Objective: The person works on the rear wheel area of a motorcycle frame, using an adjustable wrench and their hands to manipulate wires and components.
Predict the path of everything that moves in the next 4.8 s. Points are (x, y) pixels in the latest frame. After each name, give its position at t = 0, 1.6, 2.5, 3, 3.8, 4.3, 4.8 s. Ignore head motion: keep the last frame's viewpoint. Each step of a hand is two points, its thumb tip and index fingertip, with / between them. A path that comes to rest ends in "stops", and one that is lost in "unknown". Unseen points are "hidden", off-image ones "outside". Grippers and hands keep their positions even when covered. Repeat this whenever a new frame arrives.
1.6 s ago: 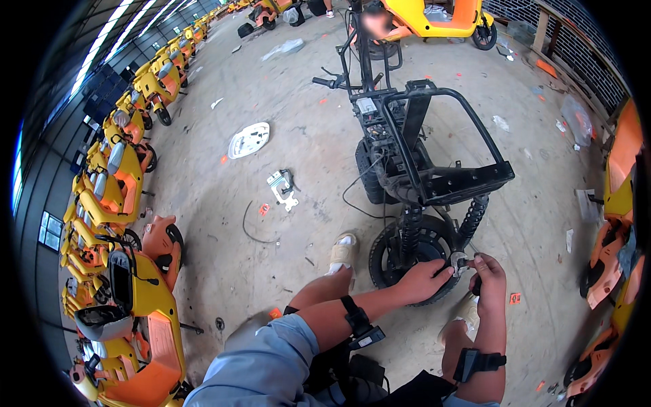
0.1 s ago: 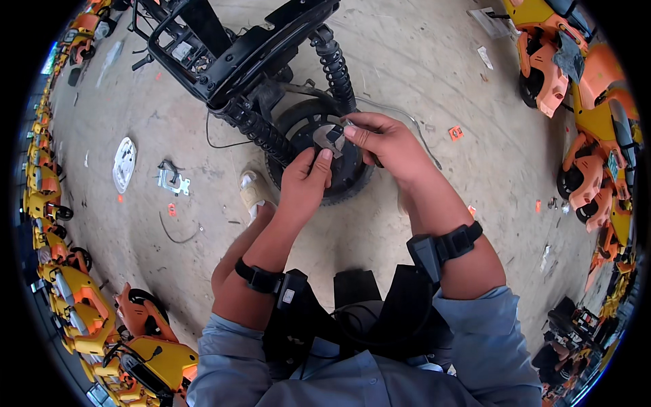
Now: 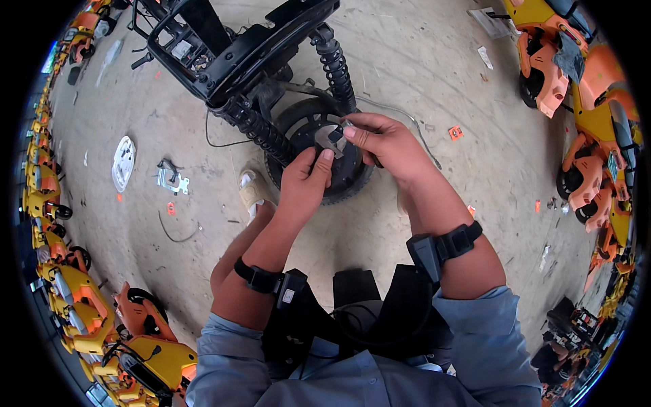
adjustable wrench with black handle: (319, 156) (323, 159) (322, 141) (326, 158) stops
small black socket: (374, 158) (373, 156) (371, 139) (372, 158) stops
left hand: (329, 152)/(325, 171) (338, 153)/(327, 169) (337, 134)/(326, 152) (340, 148)/(331, 169) (337, 160)/(327, 172) stops
right hand: (346, 130)/(345, 123) (348, 133)/(349, 132) (345, 117)/(347, 118) (345, 132)/(348, 133) stops

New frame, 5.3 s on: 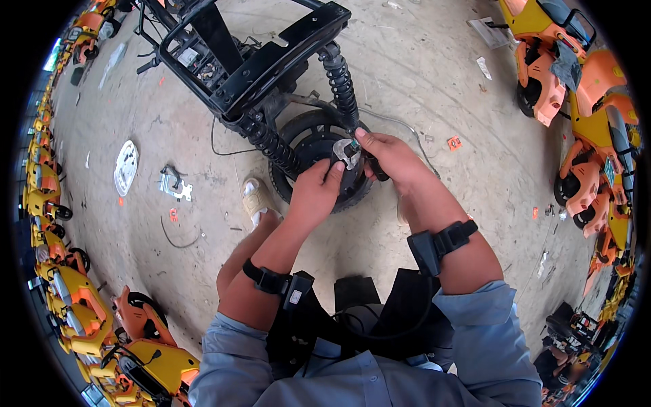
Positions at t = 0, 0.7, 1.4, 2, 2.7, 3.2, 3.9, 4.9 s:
left hand: (341, 166)/(336, 178) (343, 164)/(338, 180) (343, 164)/(338, 178) (344, 163)/(337, 178) (345, 163)/(337, 174) (344, 164)/(338, 176) (341, 161)/(340, 181) (333, 151)/(341, 168)
right hand: (354, 135)/(352, 150) (356, 135)/(353, 149) (353, 137)/(352, 149) (353, 138)/(351, 148) (346, 140)/(345, 147) (346, 141)/(346, 148) (352, 129)/(349, 148) (350, 133)/(348, 137)

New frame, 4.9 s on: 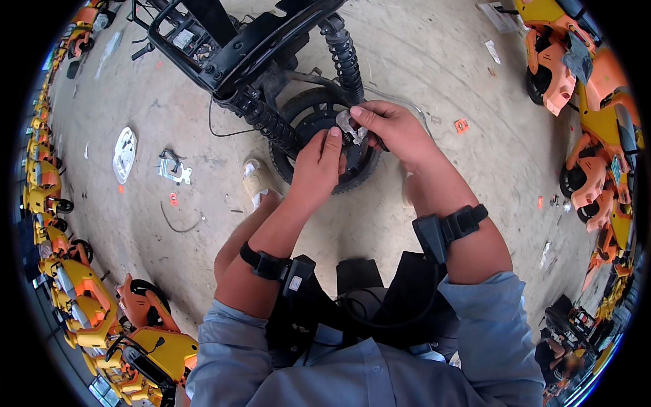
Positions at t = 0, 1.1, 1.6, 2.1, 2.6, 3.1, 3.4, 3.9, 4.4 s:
adjustable wrench with black handle: (340, 143) (311, 175) (316, 195) (324, 200) (327, 205) stops
small black socket: (380, 142) (372, 215) (382, 202) (378, 213) (392, 206) (393, 206) (389, 210) stops
left hand: (335, 130)/(345, 148) (304, 157)/(314, 174) (312, 178)/(321, 192) (319, 183)/(326, 195) (325, 190)/(331, 198) stops
right hand: (354, 111)/(351, 116) (377, 196)/(373, 205) (381, 194)/(377, 199) (391, 202)/(390, 209) (385, 203)/(393, 203) (387, 203)/(395, 203) (388, 211)/(396, 211) (381, 212)/(391, 209) (381, 212)/(394, 209)

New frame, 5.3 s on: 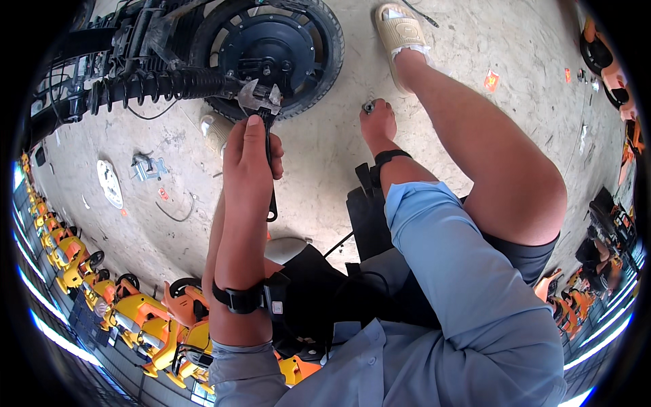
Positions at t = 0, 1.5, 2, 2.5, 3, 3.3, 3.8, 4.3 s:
adjustable wrench with black handle: (267, 139) (262, 135) (265, 131) (265, 107) (197, 80) (211, 85) (203, 61) (184, 45)
small black socket: (368, 107) (379, 101) (383, 103) (378, 105) (373, 109) stops
left hand: (256, 121)/(272, 127) (273, 130)/(277, 131) (276, 126)/(280, 131) (274, 97)/(281, 104) (197, 49)/(228, 72) (206, 68)/(226, 74) (188, 30)/(215, 37) (168, 23)/(201, 31)
right hand: (364, 109)/(375, 104) (377, 100)/(390, 109) (376, 101)/(387, 106) (352, 71)/(347, 71) (257, 117)/(269, 113) (246, 127)/(266, 102) (217, 91)/(235, 68) (203, 68)/(225, 55)

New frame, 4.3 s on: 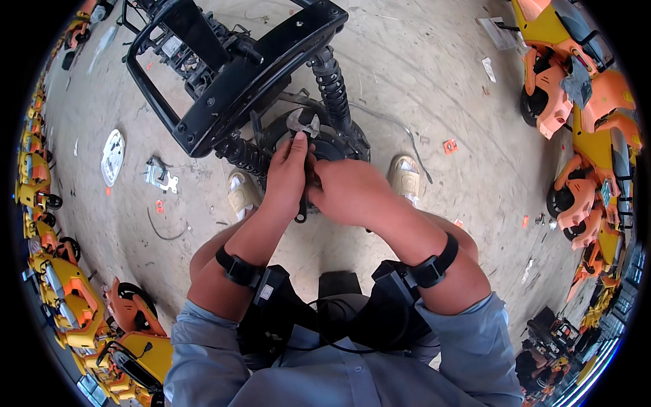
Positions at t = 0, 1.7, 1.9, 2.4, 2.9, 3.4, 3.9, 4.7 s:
adjustable wrench with black handle: (304, 158) (257, 202) (257, 204) (242, 197) (227, 195) (224, 188) (223, 189) (221, 194)
left hand: (301, 131)/(312, 150) (230, 169)/(257, 174) (229, 170)/(256, 173) (224, 164)/(244, 179) (219, 165)/(232, 180) (222, 166)/(232, 178) (224, 160)/(233, 184) (225, 166)/(235, 185)
right hand: (318, 190)/(325, 184) (278, 234)/(290, 231) (275, 233)/(287, 230) (252, 233)/(261, 228) (231, 230)/(235, 225) (224, 227)/(226, 224) (229, 229)/(229, 226) (222, 254)/(222, 249)

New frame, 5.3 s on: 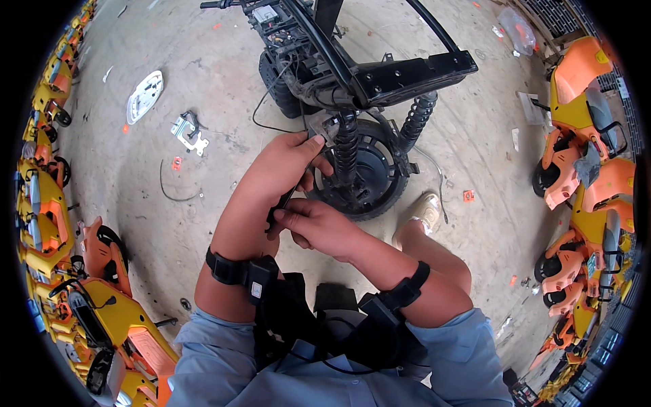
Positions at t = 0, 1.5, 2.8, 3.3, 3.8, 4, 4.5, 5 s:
adjustable wrench with black handle: (301, 169) (300, 170) (298, 163) (297, 177) (319, 183) (348, 181) (382, 163) (371, 162)
left hand: (322, 137)/(326, 151) (325, 132)/(328, 148) (316, 160)/(316, 164) (322, 158)/(315, 165) (320, 163)/(334, 170) (341, 164)/(361, 172) (376, 155)/(394, 157) (367, 157)/(384, 151)
right hand: (276, 212)/(274, 224) (266, 201)/(263, 213) (262, 195)/(260, 200) (269, 210)/(269, 219) (318, 221)/(322, 224) (351, 221)/(357, 219) (397, 198)/(401, 187) (381, 202)/(390, 187)

